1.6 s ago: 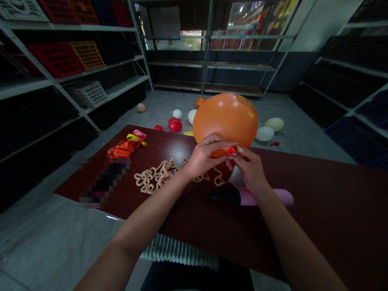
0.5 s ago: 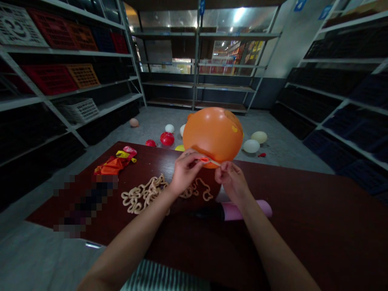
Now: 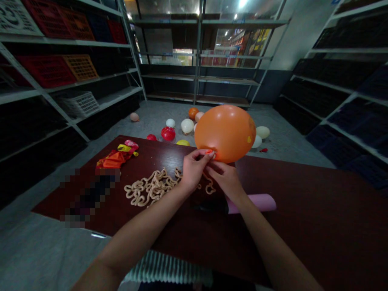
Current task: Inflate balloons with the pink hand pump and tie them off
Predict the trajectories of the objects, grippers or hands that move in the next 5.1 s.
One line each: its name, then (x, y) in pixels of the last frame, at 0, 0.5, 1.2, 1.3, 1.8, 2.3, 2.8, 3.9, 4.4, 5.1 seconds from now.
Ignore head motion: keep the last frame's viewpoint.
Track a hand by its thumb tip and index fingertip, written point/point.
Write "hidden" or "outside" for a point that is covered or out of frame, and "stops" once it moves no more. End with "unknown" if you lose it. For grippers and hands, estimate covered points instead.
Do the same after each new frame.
orange balloon with bear print: (225, 133) (254, 132) (243, 132) (241, 131) (208, 131) (202, 139) (224, 132) (222, 130) (216, 124) (215, 119)
short piece of beige string: (207, 175) hidden hidden hidden (232, 162) (231, 164) (226, 165) (217, 168) (210, 167) (215, 173)
left hand: (213, 153)/(212, 153) (223, 161)/(222, 160) (213, 154)/(211, 155) (212, 153)/(210, 154) (222, 168)/(227, 167) (223, 172)/(228, 170) (216, 166)/(222, 162) (213, 161)/(218, 160) (210, 159)/(214, 159) (214, 166)/(222, 165)
right hand: (206, 167)/(204, 162) (212, 165)/(209, 166) (210, 164)/(207, 169) (213, 163)/(209, 170) (235, 151)/(235, 166) (231, 154)/(238, 170) (227, 158)/(228, 172) (217, 160)/(214, 164) (226, 159)/(224, 161) (227, 158)/(226, 161)

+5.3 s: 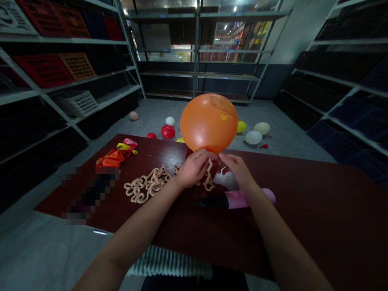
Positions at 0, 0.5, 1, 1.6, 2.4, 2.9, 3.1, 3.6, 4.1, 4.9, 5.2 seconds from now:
orange balloon with bear print: (209, 123) (221, 124) (213, 129) (220, 132) (223, 129) (212, 126) (209, 126) (213, 127) (222, 129) (217, 126) (221, 127)
short piece of beige string: (210, 167) (210, 166) (212, 162) (209, 160) (219, 159) (214, 158) (215, 158) (215, 157) (214, 161) (211, 160) (214, 161)
left hand: (210, 161)/(216, 160) (209, 159)/(218, 157) (213, 158)/(220, 154) (207, 149)/(203, 158) (215, 157)/(219, 152) (213, 154)/(213, 154) (214, 155)/(215, 154) (212, 153)/(213, 154) (213, 161)/(214, 160) (208, 156)/(211, 156) (212, 158)/(212, 158)
right hand: (217, 155)/(215, 161) (214, 158)/(213, 164) (209, 161)/(208, 161) (206, 162)/(204, 163) (220, 155)/(218, 153) (215, 157)/(213, 157) (217, 155)/(214, 155) (216, 156)/(214, 157) (217, 156)/(215, 156) (213, 159)/(213, 156) (217, 157)/(214, 156)

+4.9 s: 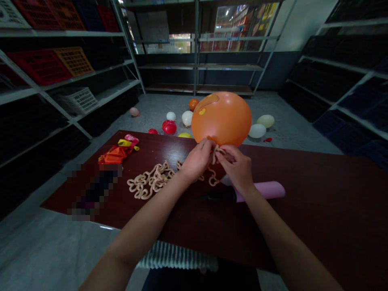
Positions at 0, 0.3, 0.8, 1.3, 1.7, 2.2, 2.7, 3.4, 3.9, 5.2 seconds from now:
orange balloon with bear print: (221, 119) (225, 120) (218, 119) (219, 119) (225, 121) (235, 120) (218, 118) (228, 121) (227, 119) (230, 115)
left hand: (212, 151)/(215, 150) (216, 153)/(217, 152) (219, 153)/(218, 148) (214, 147)/(213, 149) (208, 139)/(206, 142) (217, 149)/(217, 145) (213, 142)/(212, 144) (216, 144)/(218, 140) (217, 148)/(216, 148) (211, 139)/(216, 139)
right hand: (217, 153)/(217, 150) (221, 152)/(219, 150) (222, 148)/(220, 149) (218, 151)/(217, 157) (216, 151)/(215, 158) (222, 148)/(218, 153) (214, 152)/(213, 158) (220, 150)/(218, 156) (225, 148)/(222, 156) (218, 150)/(216, 157)

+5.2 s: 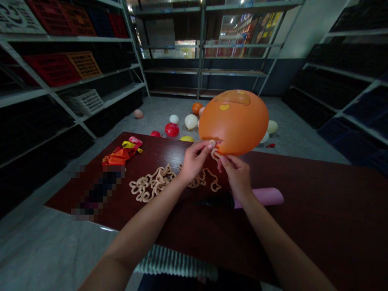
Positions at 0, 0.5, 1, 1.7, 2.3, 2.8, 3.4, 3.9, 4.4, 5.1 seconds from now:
orange balloon with bear print: (233, 122) (228, 122) (226, 123) (202, 109) (151, 123) stops
short piece of beige string: (215, 154) (205, 153) (206, 153) (217, 121) hidden hidden hidden hidden hidden hidden
pink hand pump: (249, 199) (249, 199) (249, 199) (249, 199) (249, 199) (249, 199) (249, 199) (203, 187) (210, 182) (219, 175)
deep orange balloon with print: hidden hidden hidden hidden hidden hidden hidden (131, 161) (153, 169) (200, 155)
left hand: (214, 144)/(218, 144) (197, 136)/(202, 140) (198, 137)/(204, 140) (213, 121)/(216, 124) (216, 102)/(208, 90) (164, 155)/(166, 145) (117, 157)/(114, 147) (133, 162)/(139, 158) (153, 169)/(159, 159) (199, 147)/(201, 152)
right hand: (220, 156)/(218, 162) (213, 159)/(214, 169) (215, 158)/(215, 166) (225, 153)/(221, 154) (228, 153)/(223, 154) (213, 151)/(209, 152) (176, 158)/(176, 159) (193, 196)/(191, 181) unknown

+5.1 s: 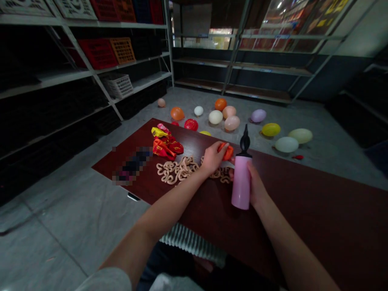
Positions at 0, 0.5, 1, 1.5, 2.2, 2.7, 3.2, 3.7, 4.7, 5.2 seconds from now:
pink hand pump: (242, 175) (254, 171) (267, 170) (266, 170) (240, 189) (240, 190) (241, 189) (242, 189) (225, 180) (230, 168)
deep orange balloon with print: (226, 151) (238, 155) (246, 156) (215, 141) (208, 136) (213, 139) (212, 140) (215, 139) (191, 145) (161, 138)
left hand: (227, 143)/(227, 148) (240, 162)/(238, 153) (239, 168)/(240, 172) (210, 133)/(214, 131) (210, 132)/(214, 133) (213, 132)/(217, 136) (219, 136)/(223, 140) (223, 139)/(228, 144) (209, 135)/(214, 133) (178, 126)/(179, 128)
right hand: (246, 159)/(233, 161) (262, 157)/(246, 156) (282, 155)/(258, 152) (277, 156)/(255, 152) (235, 172)/(220, 174) (233, 171)/(222, 180) (236, 169)/(222, 176) (237, 168)/(223, 173) (216, 187)/(219, 173) (232, 177)/(233, 161)

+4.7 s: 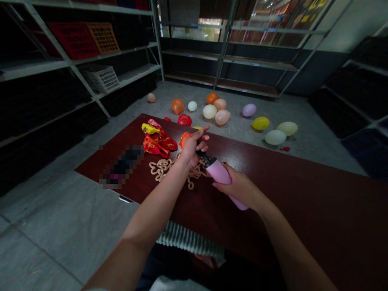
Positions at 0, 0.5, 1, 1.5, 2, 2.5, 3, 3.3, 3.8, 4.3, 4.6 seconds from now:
pink hand pump: (221, 175) (225, 163) (234, 162) (225, 165) (223, 162) (240, 161) (237, 164) (228, 167) (224, 161) (242, 159) (244, 163)
deep orange balloon with print: (185, 141) (152, 135) (154, 132) (181, 134) (166, 132) (148, 129) (164, 132) (180, 133) (164, 132) (145, 130) (150, 125)
left hand: (204, 130)/(209, 128) (170, 121)/(171, 124) (165, 114)/(174, 136) (192, 125)/(196, 147) (178, 125)/(187, 139) (160, 114)/(170, 135) (178, 122)/(182, 141) (193, 128)/(198, 149) (179, 121)/(188, 141) (162, 116)/(170, 135) (167, 118)/(173, 136)
right hand: (212, 184)/(215, 168) (228, 172)/(229, 156) (232, 168)/(240, 159) (223, 173)/(232, 164) (223, 167)/(231, 161) (241, 167)/(248, 161) (236, 171)/(243, 164) (226, 175)/(234, 167) (222, 167)/(233, 161) (242, 164)/(250, 156) (242, 169)/(250, 161)

